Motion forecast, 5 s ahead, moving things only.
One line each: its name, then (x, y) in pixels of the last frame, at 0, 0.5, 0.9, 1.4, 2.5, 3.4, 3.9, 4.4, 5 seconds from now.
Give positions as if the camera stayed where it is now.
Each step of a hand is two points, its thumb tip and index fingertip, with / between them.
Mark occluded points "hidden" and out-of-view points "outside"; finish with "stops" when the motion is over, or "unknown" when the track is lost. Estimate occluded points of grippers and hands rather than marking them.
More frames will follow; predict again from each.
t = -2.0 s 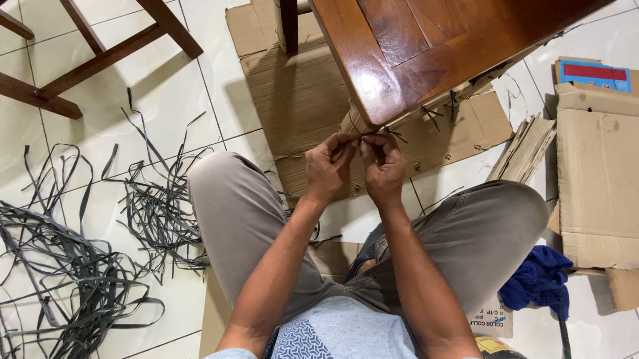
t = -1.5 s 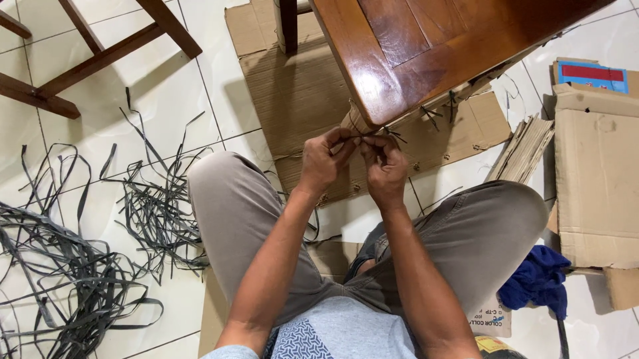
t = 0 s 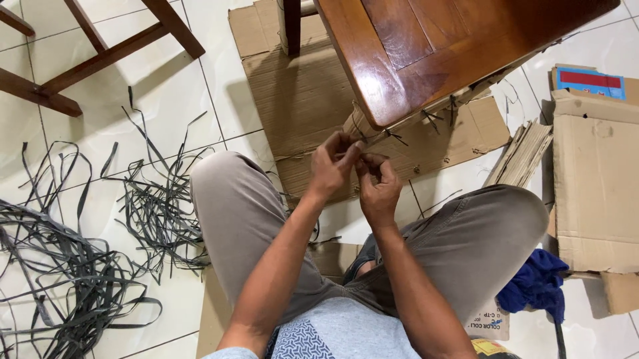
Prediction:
short black tie strip: (362, 141) (360, 140) (359, 140) (361, 140) (348, 134) stops
thin black tie strip: hidden hidden hidden hidden (235, 199) (183, 154) (234, 168) (258, 159) (278, 161)
left hand: (360, 142)/(361, 144) (359, 145)/(360, 145) (359, 145)/(359, 147) (357, 147)/(358, 150) (230, 188)/(222, 186) (190, 158)/(190, 162) (221, 158)/(218, 157) (238, 154)/(235, 152) (276, 161)/(278, 162)
right hand: (359, 163)/(361, 160) (359, 167)/(357, 164) (356, 170)/(354, 168) (336, 189)/(331, 187) (262, 216)/(263, 214) (266, 214)/(267, 213) (263, 176)/(262, 168) (278, 165)/(275, 170) (283, 164)/(281, 172)

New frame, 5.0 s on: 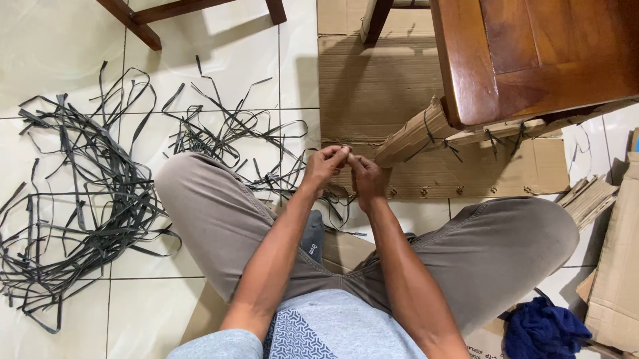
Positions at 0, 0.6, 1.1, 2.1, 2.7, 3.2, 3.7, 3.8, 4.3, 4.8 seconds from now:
thin black tie strip: (348, 151) (355, 145) (389, 142) (394, 145) (401, 163) (398, 174) (396, 173) (395, 173) (394, 175) (400, 172)
left hand: (346, 150)/(346, 151) (355, 147)/(351, 149) (387, 138)/(388, 134) (388, 138)/(389, 132) (380, 159)/(379, 158) (393, 169)/(394, 166) (394, 175)/(394, 172) (392, 174)/(393, 172) (393, 179)/(395, 173) (393, 182)/(398, 177)
right hand: (352, 154)/(348, 161) (362, 151)/(360, 147) (429, 184)/(429, 181) (435, 160)/(429, 156) (426, 169)/(422, 172) (405, 181)/(404, 182) (392, 189)/(394, 178) (390, 189)/(390, 180) (388, 192)/(386, 193) (403, 167)/(404, 174)

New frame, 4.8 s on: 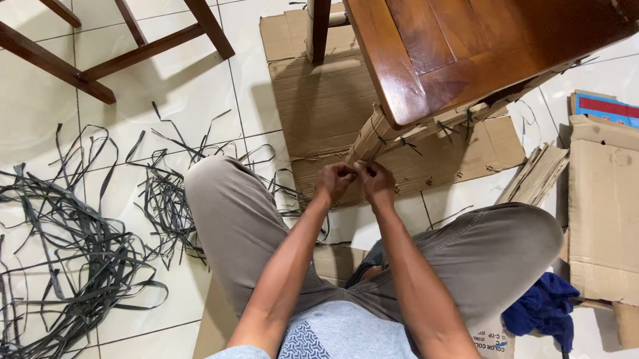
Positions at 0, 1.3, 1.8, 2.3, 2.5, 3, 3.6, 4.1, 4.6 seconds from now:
left hand: (353, 178)/(357, 172) (350, 165)/(349, 164) (352, 158)/(351, 153) (352, 155)/(351, 152) (350, 150)/(349, 148) (350, 153)/(349, 150) (353, 163)/(354, 165) (355, 164)/(354, 165) (351, 174)/(354, 167)
right hand: (355, 162)/(359, 168) (360, 174)/(358, 166) (360, 168)/(358, 167) (358, 168)/(355, 164) (356, 167)/(353, 163) (357, 170)/(355, 167) (360, 168)/(364, 172) (360, 171)/(364, 168) (358, 176)/(357, 174)

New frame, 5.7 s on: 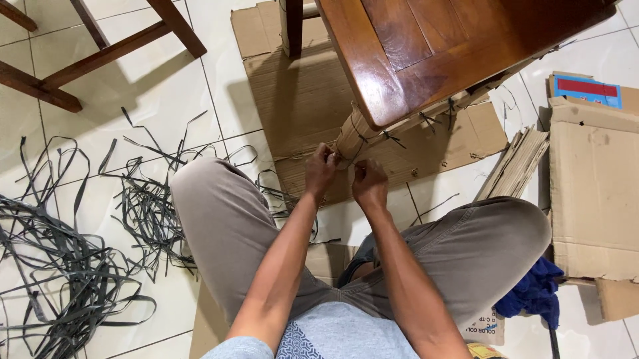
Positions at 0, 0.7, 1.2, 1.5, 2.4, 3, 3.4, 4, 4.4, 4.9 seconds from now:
left hand: (333, 156)/(335, 155) (332, 157)/(334, 155) (337, 157)/(336, 155) (335, 155)/(334, 154) (344, 164)/(345, 164) (348, 170)/(347, 171) (349, 173)/(351, 171) (340, 171)/(345, 166) (329, 158)/(335, 155) (344, 158)/(344, 160)
right hand: (358, 167)/(358, 165) (357, 172)/(358, 175) (359, 171)/(359, 171) (356, 174)/(358, 174) (354, 180)/(356, 178) (359, 172)/(359, 168) (351, 163)/(354, 166) stops

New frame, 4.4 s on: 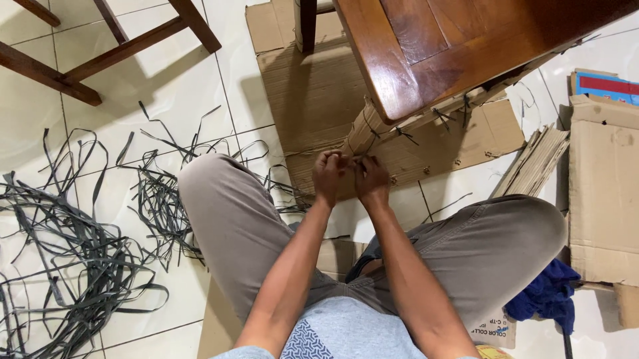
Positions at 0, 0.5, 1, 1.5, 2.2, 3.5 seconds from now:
left hand: (335, 156)/(341, 153) (351, 156)/(351, 157) (352, 154)/(354, 157) (351, 154)/(353, 160) (351, 163)/(353, 157) (344, 151)/(344, 151)
right hand: (354, 164)/(355, 165) (358, 161)/(357, 166) (359, 158)/(365, 160) (359, 159)/(357, 161) (359, 162)/(355, 161) (363, 163)/(368, 161)

